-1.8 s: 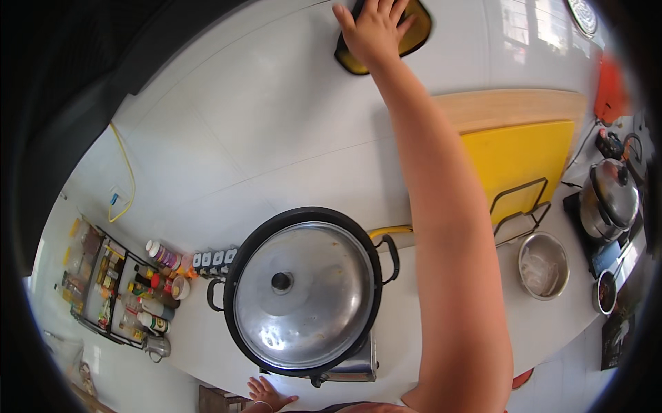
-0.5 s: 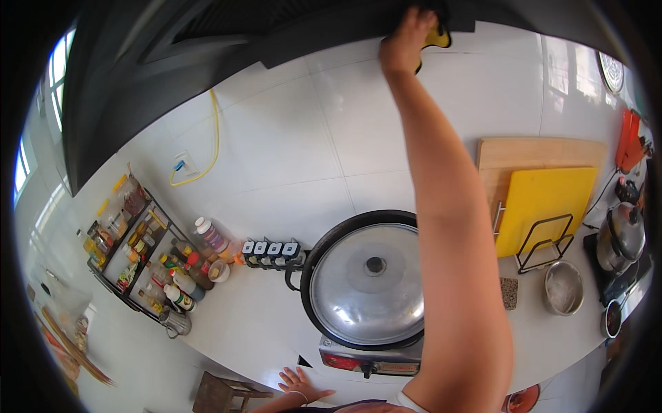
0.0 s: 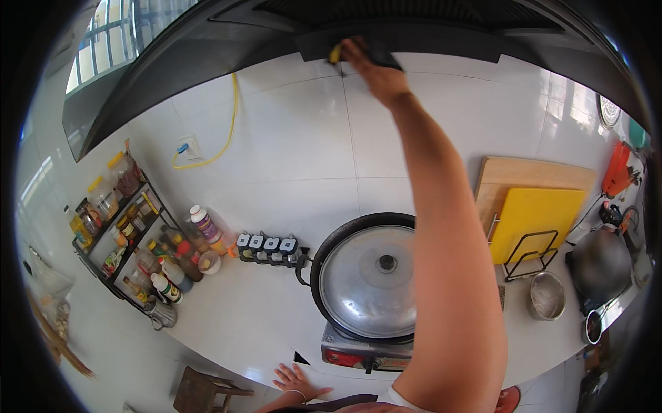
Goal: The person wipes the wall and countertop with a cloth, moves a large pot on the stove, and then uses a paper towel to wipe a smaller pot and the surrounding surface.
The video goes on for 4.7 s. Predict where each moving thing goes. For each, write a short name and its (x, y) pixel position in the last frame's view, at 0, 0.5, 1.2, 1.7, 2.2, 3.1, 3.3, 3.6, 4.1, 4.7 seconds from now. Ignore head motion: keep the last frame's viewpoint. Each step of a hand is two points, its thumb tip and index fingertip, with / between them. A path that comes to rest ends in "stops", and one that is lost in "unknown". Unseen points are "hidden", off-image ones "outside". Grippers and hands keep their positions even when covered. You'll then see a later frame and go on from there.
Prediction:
black and yellow cloth: (364, 56) (400, 52) (436, 117) (434, 212) (400, 215) (463, 176) (455, 197) (489, 130) (435, 199) (429, 250)
right hand: (368, 67)/(345, 51) (380, 60)/(371, 44) (437, 125)/(422, 103) (438, 221)/(417, 219) (393, 224)/(382, 219) (454, 187)/(457, 171) (451, 209)/(450, 199) (486, 120)/(502, 101) (437, 208)/(425, 196) (420, 257)/(417, 253)

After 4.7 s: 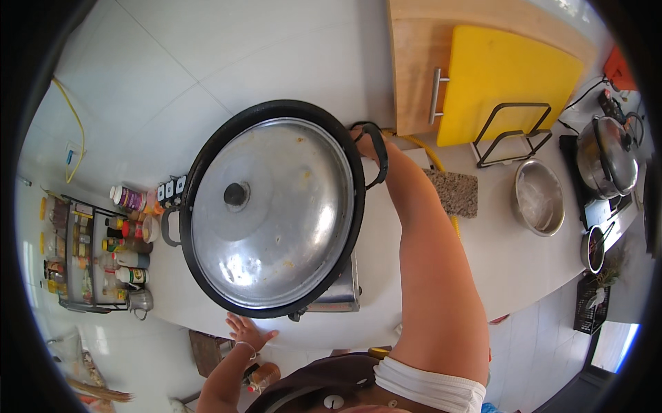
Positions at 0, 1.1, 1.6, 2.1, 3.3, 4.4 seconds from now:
black and yellow cloth: (362, 130) (349, 143) (400, 138) (366, 162) (383, 343) (515, 334)
crumpled white paper towel: (411, 324) (411, 324) (411, 324) (411, 324) (411, 324) (514, 312)
left hand: (279, 333)/(236, 314) (270, 333)/(235, 309) (272, 331)/(236, 308) (271, 330)/(233, 307) (279, 319)/(239, 300) (267, 311)/(232, 293)
right hand: (350, 142)/(346, 137) (356, 153)/(356, 153) (391, 144)/(395, 140) (360, 176)/(358, 156) (389, 346)/(389, 333) (523, 333)/(531, 322)

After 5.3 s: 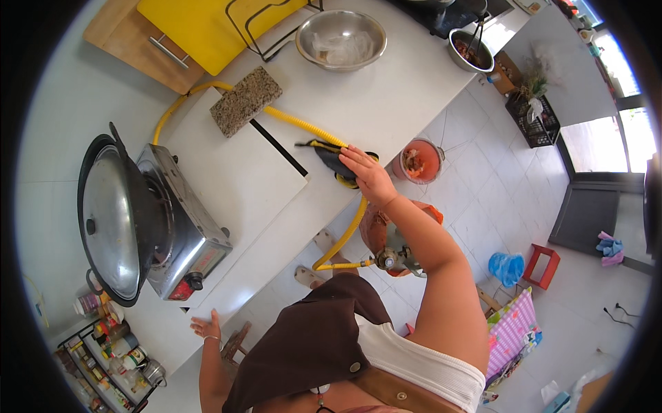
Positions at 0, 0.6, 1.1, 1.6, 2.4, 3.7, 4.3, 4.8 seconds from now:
black and yellow cloth: (341, 162) (344, 162) (319, 109) (369, 85) (434, 111) (260, 231) (223, 314) (214, 348)
right hand: (357, 174)/(340, 157) (357, 175)/(342, 165) (328, 118)/(324, 106) (353, 96)/(352, 87) (422, 108)/(440, 104) (274, 230)/(260, 218) (240, 314)/(229, 315) (215, 341)/(210, 347)

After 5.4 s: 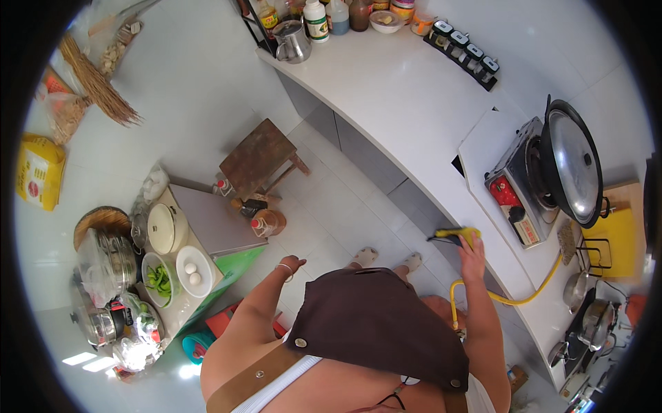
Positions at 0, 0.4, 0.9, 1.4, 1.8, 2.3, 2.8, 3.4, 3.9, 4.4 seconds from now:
black and yellow cloth: (457, 237) (460, 234) (380, 144) (316, 87) (296, 84) (267, 184) (198, 171) (195, 168) (209, 159) (214, 163)
left hand: (305, 262)/(297, 264) (302, 274)/(293, 282) (293, 261)/(287, 263) (278, 240)/(275, 244) (315, 298)/(324, 308) (358, 321)/(365, 325) (309, 332)/(316, 335) (182, 292)/(190, 291) (180, 304)/(185, 302) (208, 290)/(212, 290)
right hand: (461, 250)/(462, 238) (464, 249)/(458, 240) (390, 161)/(378, 153) (317, 97)/(318, 89) (304, 94)/(302, 90) (257, 176)/(250, 179) (193, 163)/(187, 161) (193, 158)/(187, 156) (208, 150)/(202, 146) (212, 155)/(206, 151)

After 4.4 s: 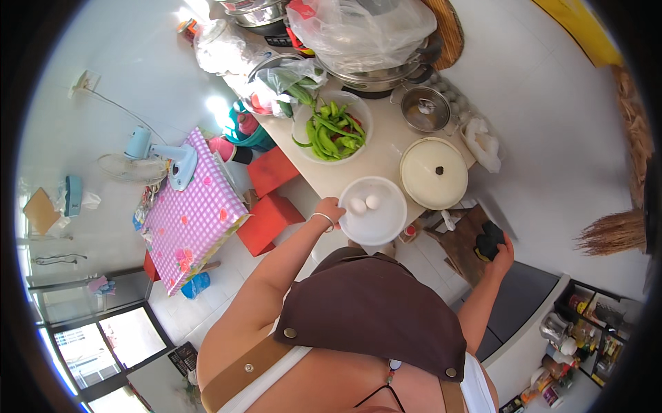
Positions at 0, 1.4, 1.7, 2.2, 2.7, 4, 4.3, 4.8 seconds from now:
black and yellow cloth: (489, 242) (472, 246) (440, 248) (418, 236) (455, 245) (439, 253) (466, 225) (462, 198)
white bowl with two eggs: (371, 211) (366, 191) (366, 191) (366, 191) (366, 191) (366, 191) (366, 189) (354, 193)
small steel pot with lid: (425, 109) (422, 110) (417, 109) (402, 109) stops
left hand: (343, 210)/(342, 211) (391, 120)/(397, 101) (392, 127)/(393, 106) (385, 129)/(381, 118) (396, 164)/(390, 149) (312, 255)/(312, 255) (347, 210)/(349, 214) (327, 211)/(320, 205)
right hand: (498, 245)/(503, 232) (482, 248)/(489, 233) (451, 238)/(453, 229) (431, 225)/(426, 221) (469, 241)/(467, 234) (436, 238)/(439, 239) (472, 205)/(473, 196) (458, 166)/(456, 158)

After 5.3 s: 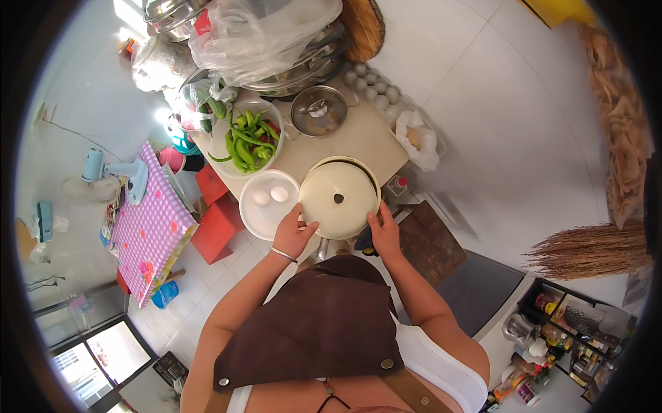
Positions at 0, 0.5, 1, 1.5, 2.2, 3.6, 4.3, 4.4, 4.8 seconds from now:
black and yellow cloth: (365, 242) (374, 251) (381, 235) (357, 198) (372, 205) (350, 214) (350, 214) (350, 213) (396, 215)
left hand: (317, 224)/(305, 204) (315, 226)/(298, 203) (325, 224)/(306, 188) (335, 236)/(315, 194) (337, 237)/(316, 194) (334, 232)/(314, 193) (334, 233)/(314, 192) (336, 234)/(313, 193) (340, 238)/(314, 193)
right hand: (370, 213)/(379, 198) (374, 228)/(372, 219) (382, 210)/(381, 210) (359, 217)/(356, 195) (373, 218)/(363, 204) (333, 228)/(326, 210) (335, 229)/(326, 214) (339, 229)/(328, 215) (400, 216)/(398, 201)

